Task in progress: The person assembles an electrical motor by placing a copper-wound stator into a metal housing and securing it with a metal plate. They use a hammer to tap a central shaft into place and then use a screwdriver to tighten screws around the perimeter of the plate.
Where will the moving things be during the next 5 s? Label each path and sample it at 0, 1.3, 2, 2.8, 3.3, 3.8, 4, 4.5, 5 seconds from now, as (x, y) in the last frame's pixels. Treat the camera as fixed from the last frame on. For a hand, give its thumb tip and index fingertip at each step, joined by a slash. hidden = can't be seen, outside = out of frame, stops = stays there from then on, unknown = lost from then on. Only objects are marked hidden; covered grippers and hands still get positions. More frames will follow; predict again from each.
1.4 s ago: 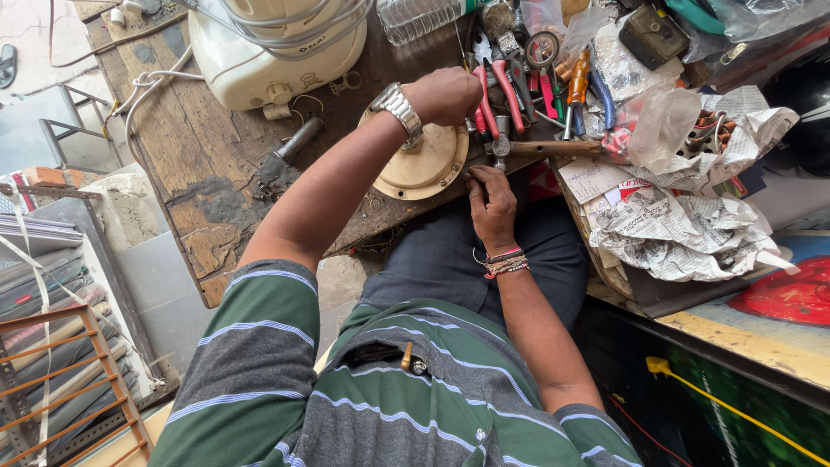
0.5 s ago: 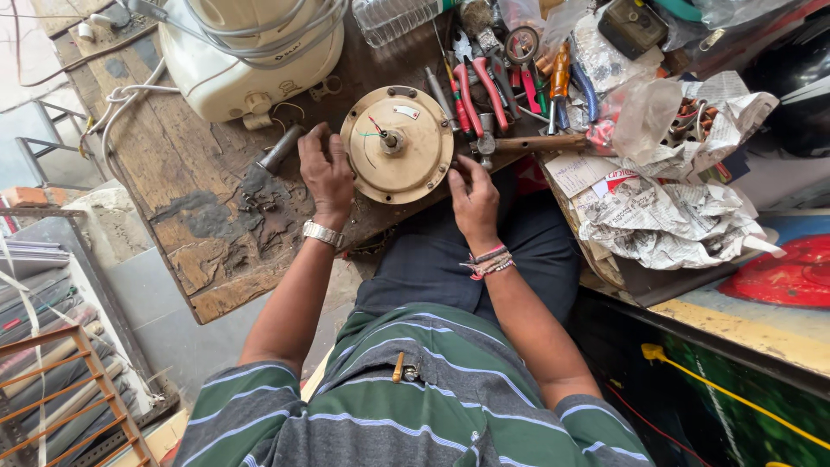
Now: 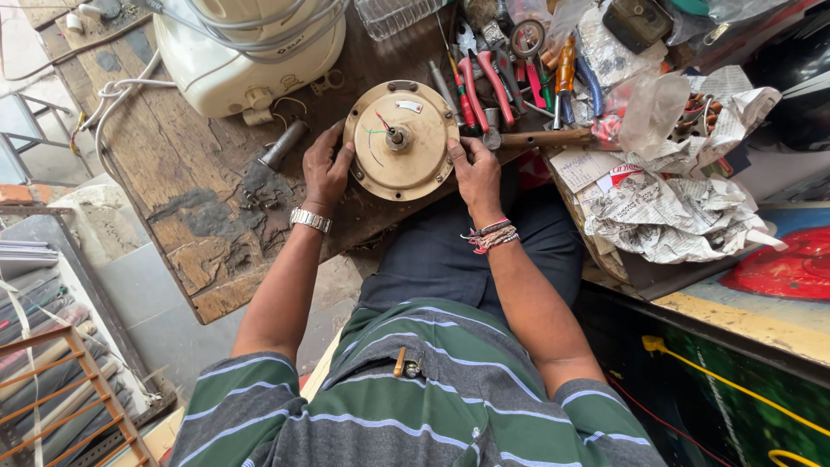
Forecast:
round beige motor housing: (401, 140) (399, 139) (398, 138) (398, 138) (400, 138) (399, 135) (397, 132) (396, 120) (400, 119)
small dark screw: hidden hidden hidden hidden (459, 119) (457, 176) (457, 177) (455, 187) (456, 189)
right hand: (449, 142)/(452, 140) (457, 122)/(452, 117) (451, 134)/(450, 121) (447, 134)/(451, 123) (461, 128)/(465, 123) (462, 179)/(464, 173) (462, 183)/(464, 174) (457, 191)/(463, 183) (453, 192)/(461, 185)

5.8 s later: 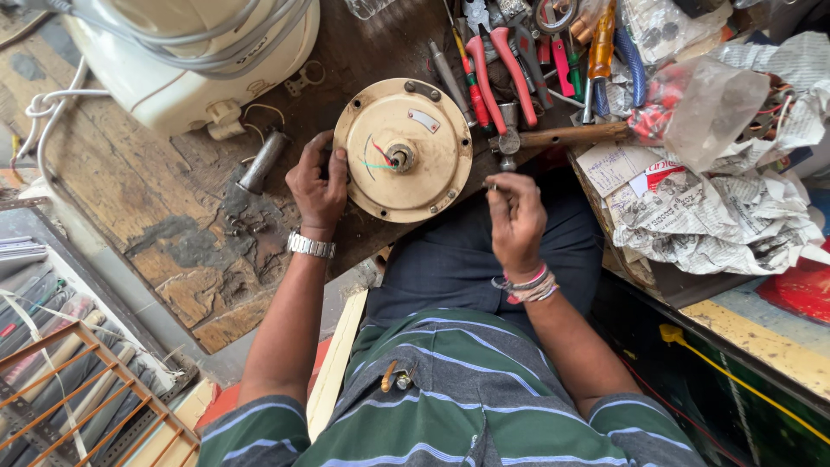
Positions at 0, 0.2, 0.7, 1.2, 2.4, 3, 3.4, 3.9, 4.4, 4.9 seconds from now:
small dark screw: (490, 187) (480, 158) (474, 140) (463, 145) stops
right hand: (490, 190)/(495, 181) (487, 164)/(494, 154) (483, 143)/(490, 131) (467, 147)/(469, 135) stops

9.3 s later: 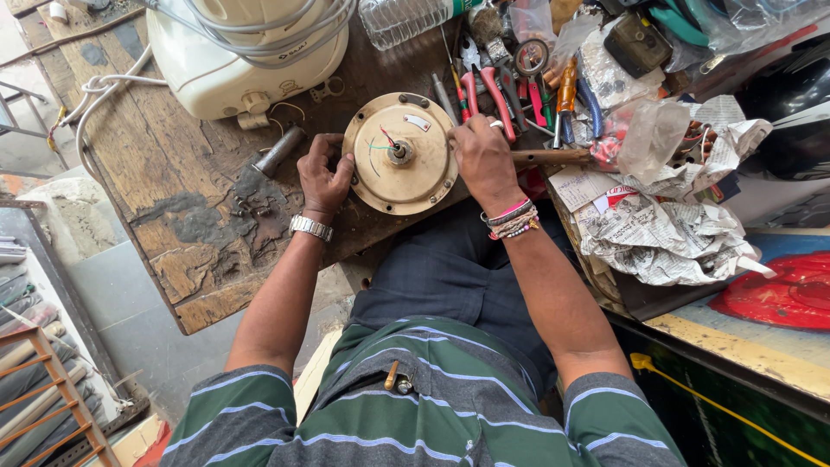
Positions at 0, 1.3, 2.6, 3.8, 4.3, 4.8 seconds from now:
right hand: (454, 140)/(452, 132) (456, 147)/(455, 141) (468, 132)/(472, 123) (453, 148)/(449, 140) stops

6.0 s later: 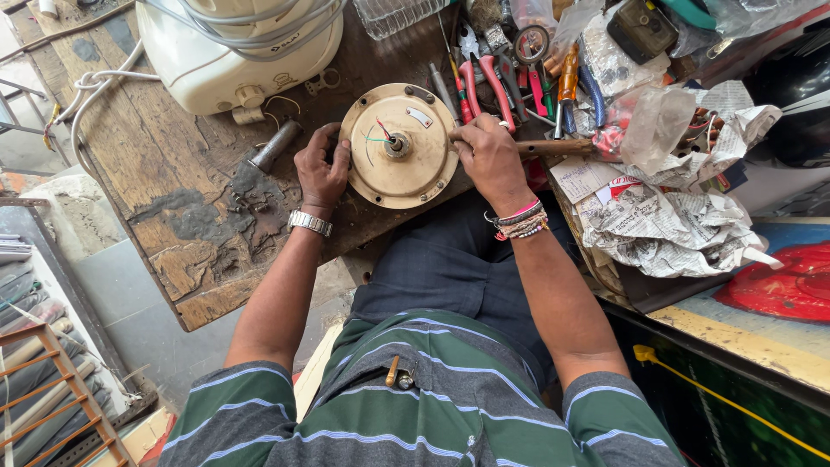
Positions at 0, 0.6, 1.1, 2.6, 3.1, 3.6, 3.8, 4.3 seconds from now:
small dark screw: (450, 137) (449, 137) (449, 138) (449, 134) (406, 117) (362, 100) stops
right hand: (455, 146)/(454, 133) (452, 146)/(452, 133) (451, 144)/(456, 132) (447, 140)/(454, 133) (451, 112)/(454, 106) (469, 165)/(473, 153) (465, 214)/(469, 197) (595, 211)/(624, 192)

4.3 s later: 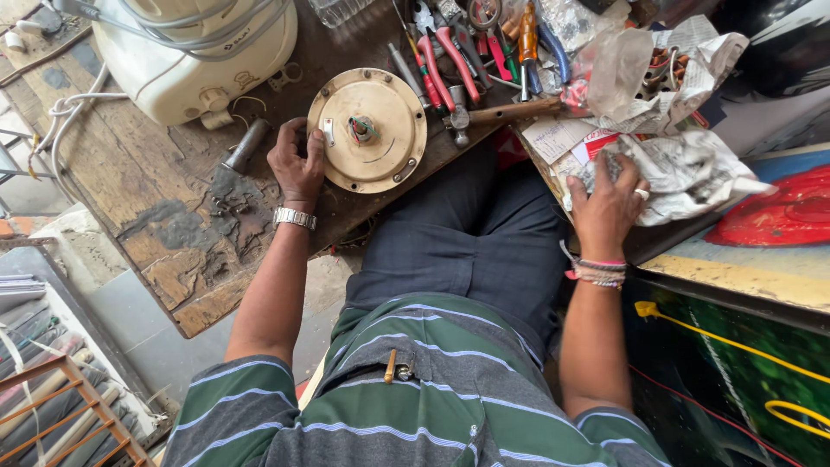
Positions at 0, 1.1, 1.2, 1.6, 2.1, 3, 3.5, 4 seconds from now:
small dark screw: hidden hidden hidden hidden hidden hidden (385, 206) (403, 205)
left hand: (316, 130)/(305, 121) (312, 134)/(301, 127) (300, 142)/(288, 134) (194, 204)/(190, 205) (225, 211)/(212, 206) (327, 208)/(330, 204) (386, 206)/(391, 203) (373, 200)/(377, 194)
right hand: (573, 176)/(599, 152) (515, 194)/(535, 164) (460, 212)/(469, 183) (472, 191)/(473, 179) (473, 193)/(475, 182) (420, 221)/(418, 202) (391, 221)/(385, 202) (409, 215)/(407, 203)

